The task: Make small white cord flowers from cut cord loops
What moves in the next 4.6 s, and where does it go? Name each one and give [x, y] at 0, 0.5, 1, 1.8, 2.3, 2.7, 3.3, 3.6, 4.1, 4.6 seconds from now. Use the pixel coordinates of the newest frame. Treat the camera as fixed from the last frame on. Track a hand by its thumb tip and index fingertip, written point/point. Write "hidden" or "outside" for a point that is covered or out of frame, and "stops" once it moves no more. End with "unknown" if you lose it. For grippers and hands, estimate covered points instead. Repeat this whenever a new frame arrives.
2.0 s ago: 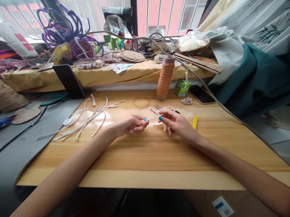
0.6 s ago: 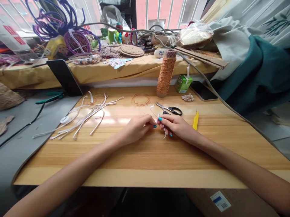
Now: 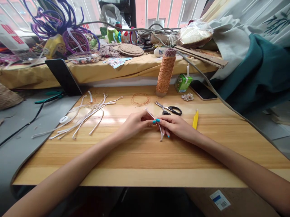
left hand: [155, 122]/[154, 121] [155, 123]/[157, 124] [156, 125]/[156, 128] [156, 125]/[156, 128] [152, 121]/[154, 122] [151, 119]/[154, 119] [150, 122]/[150, 122] [151, 122]/[149, 124] [152, 123]/[149, 128] [153, 124]/[150, 129]
right hand: [156, 121]/[159, 128] [157, 121]/[157, 127] [158, 124]/[157, 128] [158, 123]/[158, 127] [159, 115]/[160, 120] [159, 117]/[159, 121] [158, 120]/[159, 123] [158, 118]/[157, 123] [157, 120]/[158, 126] [158, 121]/[160, 131]

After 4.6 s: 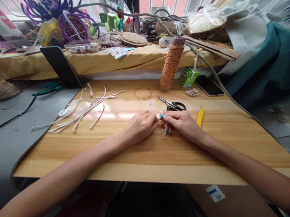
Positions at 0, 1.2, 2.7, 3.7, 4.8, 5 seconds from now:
white cord piece with thin wire: [160, 117] [160, 118] [158, 118] [156, 109] [158, 114] [159, 115]
left hand: [156, 119]/[153, 124] [158, 121]/[153, 126] [157, 115]/[157, 116] [154, 110]/[153, 109] [162, 118]/[159, 118] [162, 119]/[158, 120]
right hand: [162, 117]/[164, 127] [161, 118]/[161, 127] [159, 122]/[161, 127] [161, 113]/[159, 117] [161, 116]/[163, 120] [161, 116]/[167, 122]

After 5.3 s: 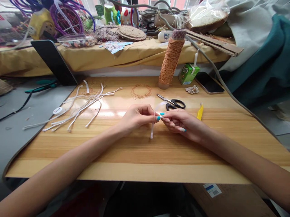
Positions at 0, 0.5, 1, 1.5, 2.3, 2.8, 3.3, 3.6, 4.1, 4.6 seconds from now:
white cord piece with thin wire: [155, 115] [155, 110] [155, 109] [156, 109] [159, 108] [157, 110] [158, 109] [159, 109] [161, 109] [161, 108]
left hand: [160, 119]/[154, 119] [155, 107]/[157, 111] [155, 108]/[158, 108] [156, 111]/[158, 107] [156, 113]/[154, 105] [155, 115]/[154, 106] [156, 114]/[157, 119] [158, 116]/[161, 115] [155, 121]/[161, 121] [154, 122]/[159, 119]
right hand: [161, 115]/[168, 122] [160, 110]/[162, 118] [160, 112]/[161, 122] [159, 113]/[156, 116] [157, 110]/[157, 112] [157, 107]/[155, 115] [159, 107]/[154, 113] [161, 105]/[154, 110] [163, 103]/[156, 107] [166, 108]/[157, 106]

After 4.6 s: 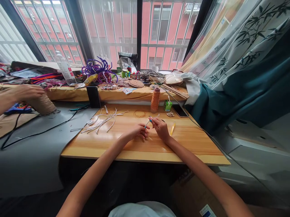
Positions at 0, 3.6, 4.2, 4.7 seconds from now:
yellow craft tool: [173, 129] [173, 129] [172, 131] [176, 138]
left hand: [146, 130]/[149, 129] [150, 185]/[154, 175] [142, 121]/[144, 119] [140, 122]/[141, 123]
right hand: [151, 121]/[148, 121] [164, 136]/[161, 130] [174, 129]/[177, 124] [174, 132]/[176, 135]

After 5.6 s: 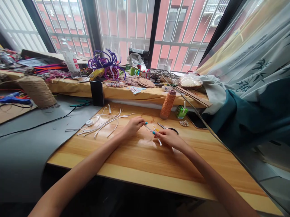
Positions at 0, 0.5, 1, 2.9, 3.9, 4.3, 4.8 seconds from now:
white cord piece with thin wire: [153, 132] [147, 124] [151, 119] [150, 120] [153, 120] stops
yellow craft tool: [174, 135] [158, 138] [157, 136] [156, 134] [155, 129] [154, 128] [153, 127]
left hand: [145, 122]/[145, 126] [141, 115]/[142, 117] [107, 94]/[92, 88] unknown
right hand: [154, 134]/[156, 139] [153, 131]/[153, 140] [154, 128]/[152, 135] stops

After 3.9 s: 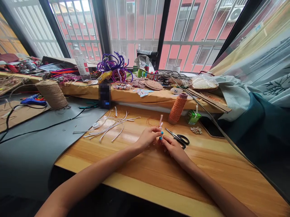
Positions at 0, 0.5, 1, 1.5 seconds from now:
left hand: [164, 132]/[163, 136] [120, 110]/[116, 107] [117, 109]/[113, 107] [132, 112]/[132, 111]

